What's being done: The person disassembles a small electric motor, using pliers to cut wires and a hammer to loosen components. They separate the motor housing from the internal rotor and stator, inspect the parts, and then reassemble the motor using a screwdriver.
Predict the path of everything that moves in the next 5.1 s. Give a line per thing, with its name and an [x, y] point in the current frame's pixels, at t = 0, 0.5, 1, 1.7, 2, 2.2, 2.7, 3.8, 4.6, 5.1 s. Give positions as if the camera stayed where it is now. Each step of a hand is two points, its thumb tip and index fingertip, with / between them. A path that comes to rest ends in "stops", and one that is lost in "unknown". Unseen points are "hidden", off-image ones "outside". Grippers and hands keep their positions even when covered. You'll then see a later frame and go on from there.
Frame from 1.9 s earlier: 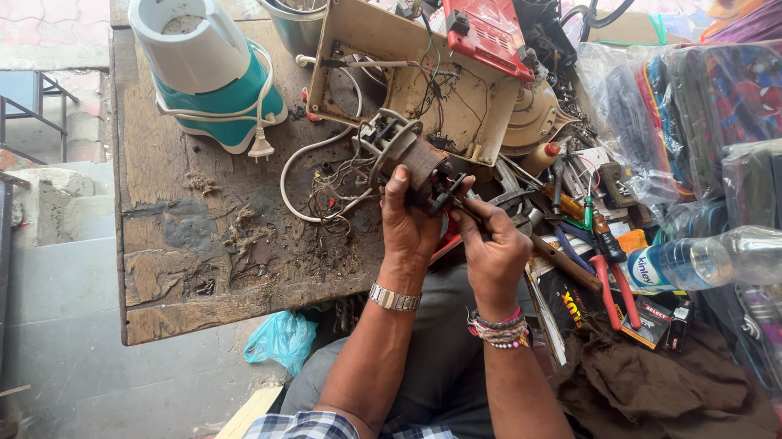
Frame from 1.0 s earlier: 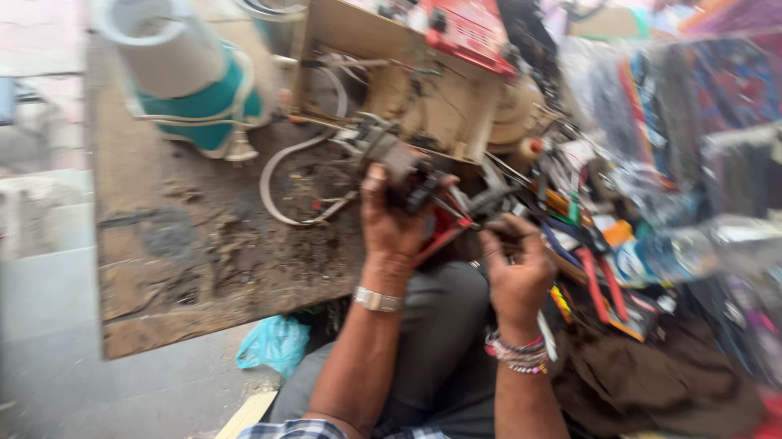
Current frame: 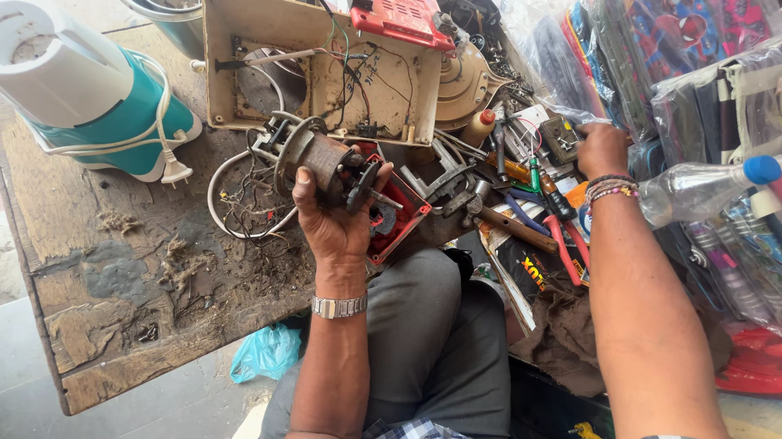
right hand: [578, 143]/[578, 128] [559, 151]/[562, 141] [554, 160]/[558, 149] [562, 158]/[567, 149] [562, 149]/[569, 134] [556, 147]/[565, 135] [560, 148]/[574, 138] [596, 121]/[618, 120] [549, 140]/[549, 129] [556, 138]/[552, 131]

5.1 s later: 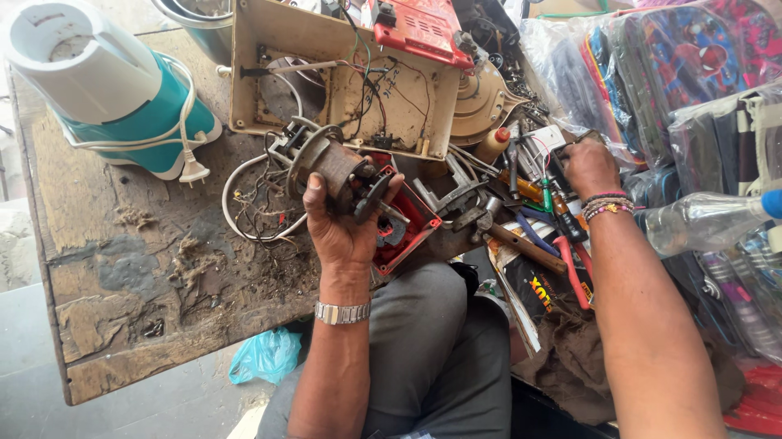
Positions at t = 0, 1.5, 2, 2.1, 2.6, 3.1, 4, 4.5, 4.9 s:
electric motor with wires: [334, 167] [323, 177] [325, 177] [327, 175] [333, 177] [334, 176] [338, 173] [349, 173] [350, 175]
left hand: [312, 182]/[337, 152] [310, 193]/[339, 171] [316, 196]/[335, 169] [317, 193]/[336, 168] [327, 198]/[329, 165] [320, 193]/[344, 172] [326, 189]/[348, 167] [339, 187]/[362, 172] [340, 191]/[368, 173]
right hand: [568, 160]/[564, 153] [384, 228]/[394, 210] [392, 225]/[401, 211] [391, 224]/[397, 206] [402, 233]/[405, 219] [394, 237]/[395, 220] [394, 226]/[395, 214] [402, 230]/[413, 217] [399, 224]/[405, 212]

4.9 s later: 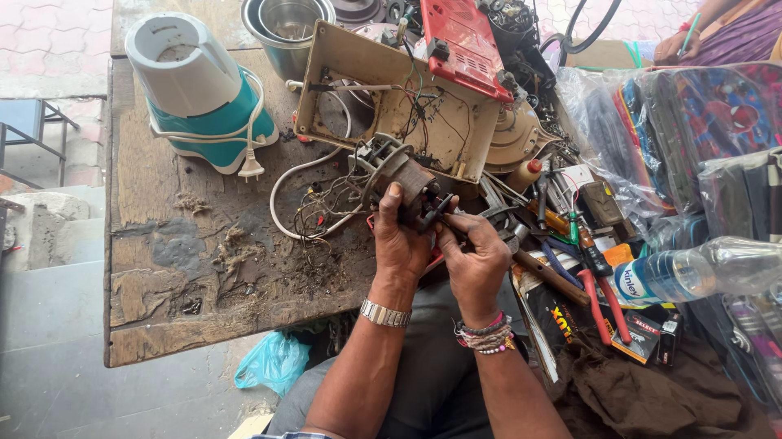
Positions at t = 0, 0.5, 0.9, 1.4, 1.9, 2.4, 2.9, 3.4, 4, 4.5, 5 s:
electric motor with wires: [402, 178] [401, 180] [432, 177] [449, 174] [420, 179] [409, 187] [364, 180] [383, 181] [399, 184] stops
metal motor end bracket: [501, 219] [501, 219] [501, 219] [501, 219] [501, 219] [501, 219] [501, 219] [489, 226] [532, 226] [407, 227] [419, 213]
left hand: [394, 190]/[416, 180] [398, 191]/[407, 174] [440, 211]/[418, 164] [416, 198]/[407, 162] [349, 178]/[407, 162] [355, 186]/[403, 165] [313, 192]/[352, 161] [331, 191]/[383, 160] [341, 190]/[403, 155] [354, 187]/[402, 165] [357, 188]/[404, 169]
right hand: [441, 226]/[448, 215] [431, 244]/[467, 200] [443, 243]/[485, 202] [457, 241]/[516, 197] [442, 232]/[466, 161] [400, 224]/[459, 152] [504, 227]/[536, 198] [473, 251]/[511, 216] [543, 274]/[601, 193] [444, 262]/[454, 184] [438, 257]/[457, 174]

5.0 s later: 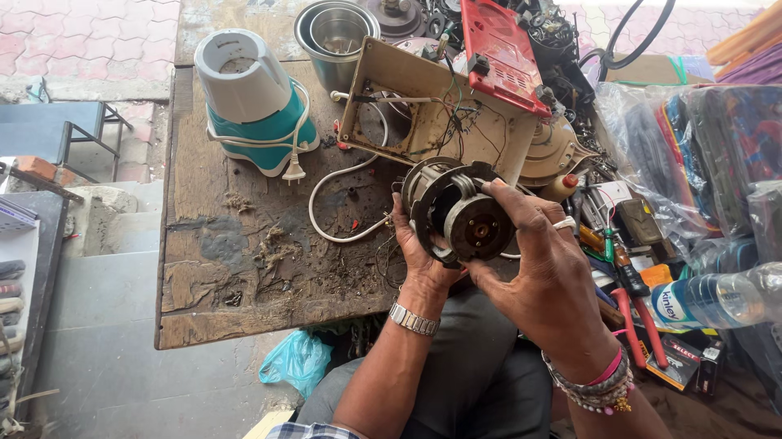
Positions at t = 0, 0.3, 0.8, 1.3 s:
electric motor with wires: [434, 195] [436, 195] [449, 200] [461, 188]
metal motor end bracket: [464, 218] [465, 219] [485, 222] [504, 212]
left hand: [393, 196]/[439, 179] [394, 195]/[444, 178] [404, 194]/[460, 177] [414, 191]/[457, 182]
right hand: [471, 266]/[497, 185] [471, 262]/[495, 185] [489, 266]/[509, 204] [506, 255]/[540, 190]

